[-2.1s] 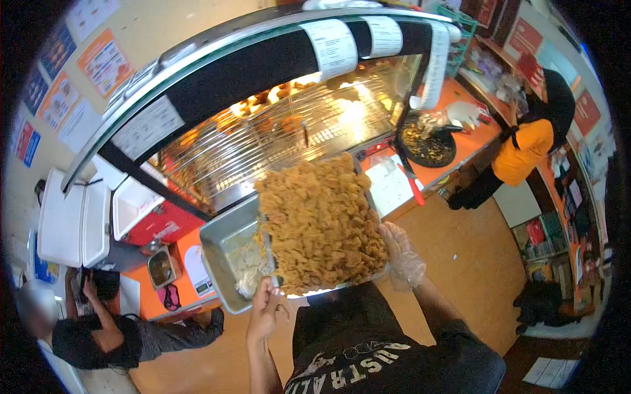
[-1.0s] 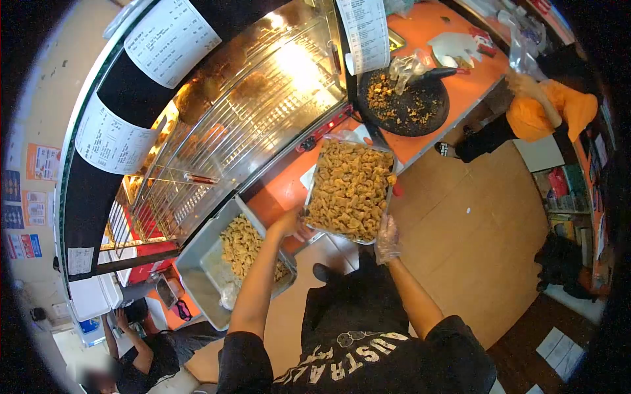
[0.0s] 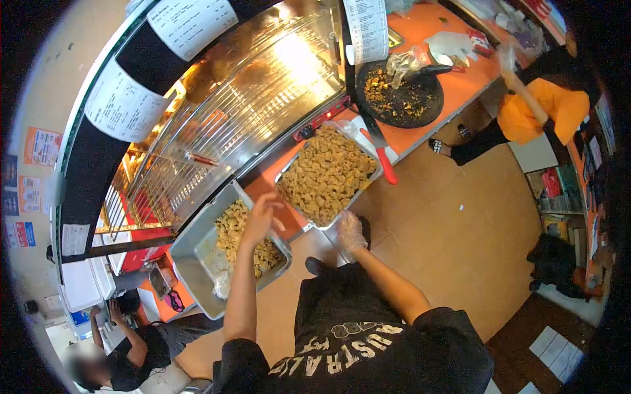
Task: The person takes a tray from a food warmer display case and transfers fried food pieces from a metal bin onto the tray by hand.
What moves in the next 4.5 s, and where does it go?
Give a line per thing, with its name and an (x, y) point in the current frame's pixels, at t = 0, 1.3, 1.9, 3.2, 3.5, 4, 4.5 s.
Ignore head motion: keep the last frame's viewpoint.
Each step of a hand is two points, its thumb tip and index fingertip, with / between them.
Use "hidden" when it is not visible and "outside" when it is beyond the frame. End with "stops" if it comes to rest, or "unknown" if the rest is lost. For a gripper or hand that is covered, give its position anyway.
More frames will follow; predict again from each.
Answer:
steel tray with scattered fried nuggets: hidden (128, 170) (115, 199) (99, 247) (99, 247) (107, 229) (118, 215)
left hand: (272, 209)/(275, 195) (251, 325)/(255, 324) (201, 305)/(203, 301) (216, 317)/(223, 320) (250, 313)/(256, 316) (263, 331)/(268, 332) (260, 317)/(265, 316)
right hand: (343, 212)/(339, 217) (140, 162)/(154, 160) (127, 183)/(135, 195) (156, 256)/(165, 257) (109, 241)/(107, 238) (108, 244)/(110, 229) (115, 226)/(115, 214)

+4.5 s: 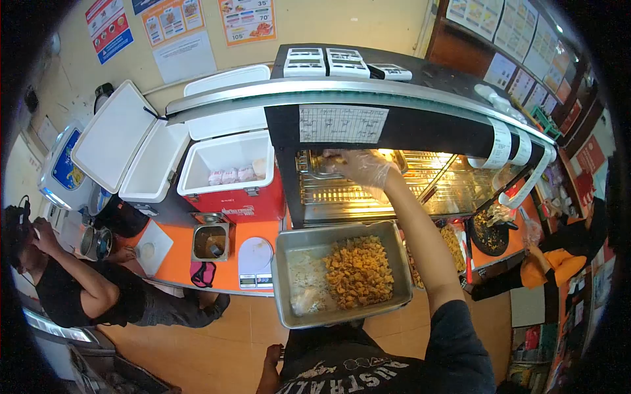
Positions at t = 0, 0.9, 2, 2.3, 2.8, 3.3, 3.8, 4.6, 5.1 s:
steel tray with scattered fried nuggets: (357, 163) (367, 179) (298, 297) (291, 299) (283, 291) (282, 283) (285, 281) (278, 284) (280, 284)
left hand: (282, 343)/(286, 346) (308, 278)/(316, 259) (273, 338)/(271, 318) (267, 338)/(265, 320) (259, 329)/(259, 311) (258, 319)/(260, 302) (258, 320)/(251, 296) stops
right hand: (331, 164)/(331, 156) (391, 199)/(383, 199) (315, 335)/(309, 338) (312, 335)/(305, 341) (297, 328)/(295, 335) (302, 318)/(296, 324) (364, 285)/(372, 276) (361, 277)/(359, 259) (374, 253)/(370, 258)

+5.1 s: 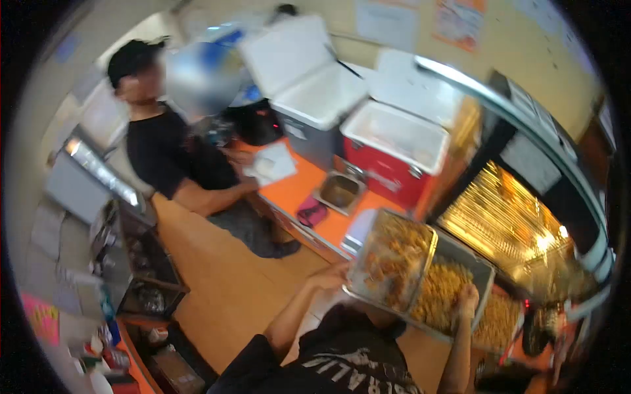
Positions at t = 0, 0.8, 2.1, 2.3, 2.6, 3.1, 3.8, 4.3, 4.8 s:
handful of fried food pieces: hidden (399, 260) (458, 284) (465, 286) (465, 288) (406, 255) hidden hidden hidden
right hand: (466, 284)/(461, 287) (413, 253)/(402, 250) (445, 292)/(453, 276) (460, 285)/(464, 278) (472, 281)/(470, 274) (408, 261)/(406, 251) (450, 315)/(465, 307) (445, 301)/(456, 303) (454, 300)/(458, 298)

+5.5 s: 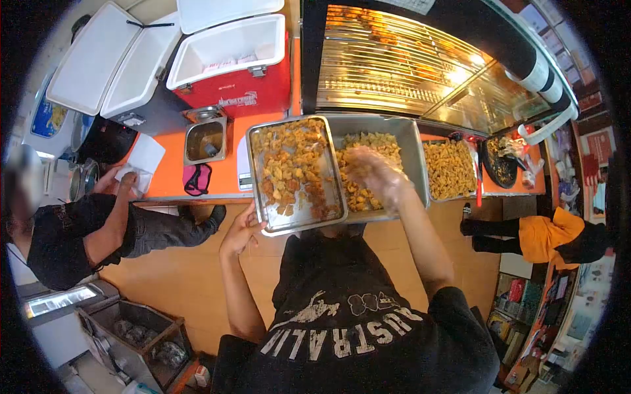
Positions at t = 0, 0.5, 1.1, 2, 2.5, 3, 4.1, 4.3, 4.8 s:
left hand: (266, 224)/(257, 197) (266, 224)/(258, 196) (260, 222)/(252, 194) (259, 217)/(251, 193) (260, 220)/(252, 194) (260, 220)/(253, 196) (258, 220)/(254, 198) (251, 216)/(244, 194) (255, 219)/(251, 194)
right hand: (359, 153)/(350, 153) (350, 157)/(347, 151) (335, 182)/(337, 176) (396, 192)/(398, 183) (389, 194)/(394, 193) (403, 174)/(401, 171) (394, 182)/(404, 175) (375, 188)/(385, 168) (376, 180)/(375, 166)

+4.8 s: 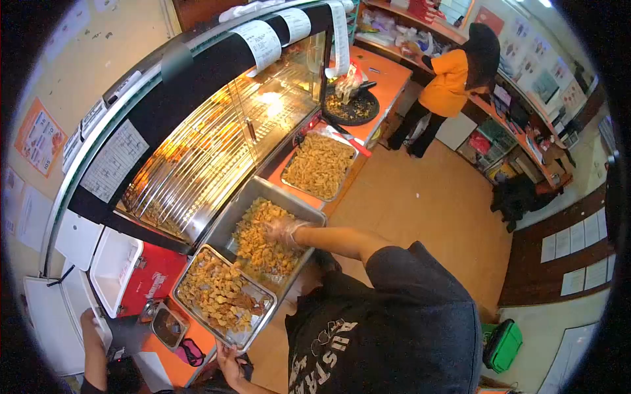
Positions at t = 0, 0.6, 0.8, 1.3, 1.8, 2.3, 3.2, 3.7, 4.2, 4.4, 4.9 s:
right hand: (277, 240)/(267, 232) (265, 216)/(256, 219) (256, 217)/(249, 223) (191, 300)/(193, 297) (221, 245)/(219, 242) (273, 235)/(261, 212) (289, 204)/(276, 200) (267, 248)/(257, 233) (254, 248)/(239, 251) (257, 246)/(243, 247) (263, 247)/(257, 244)

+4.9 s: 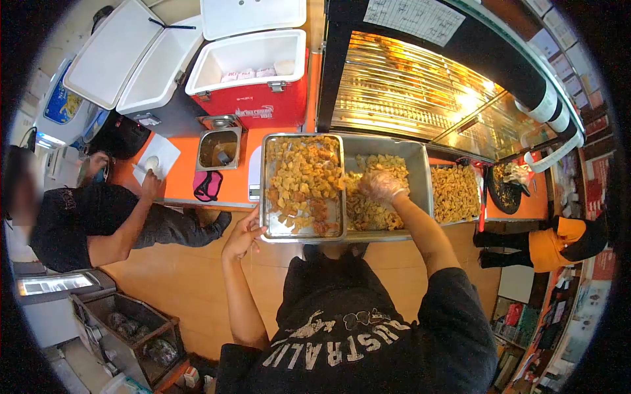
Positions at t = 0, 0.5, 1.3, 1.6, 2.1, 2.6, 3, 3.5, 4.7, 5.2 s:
right hand: (367, 191)/(364, 184) (393, 159)/(384, 164) (313, 210)/(315, 195) (307, 220)/(316, 191) (291, 235)/(283, 209) (337, 198)/(340, 176) (351, 202)/(340, 189) (353, 211)/(348, 200) (309, 200)/(309, 203) (273, 215)/(273, 202)

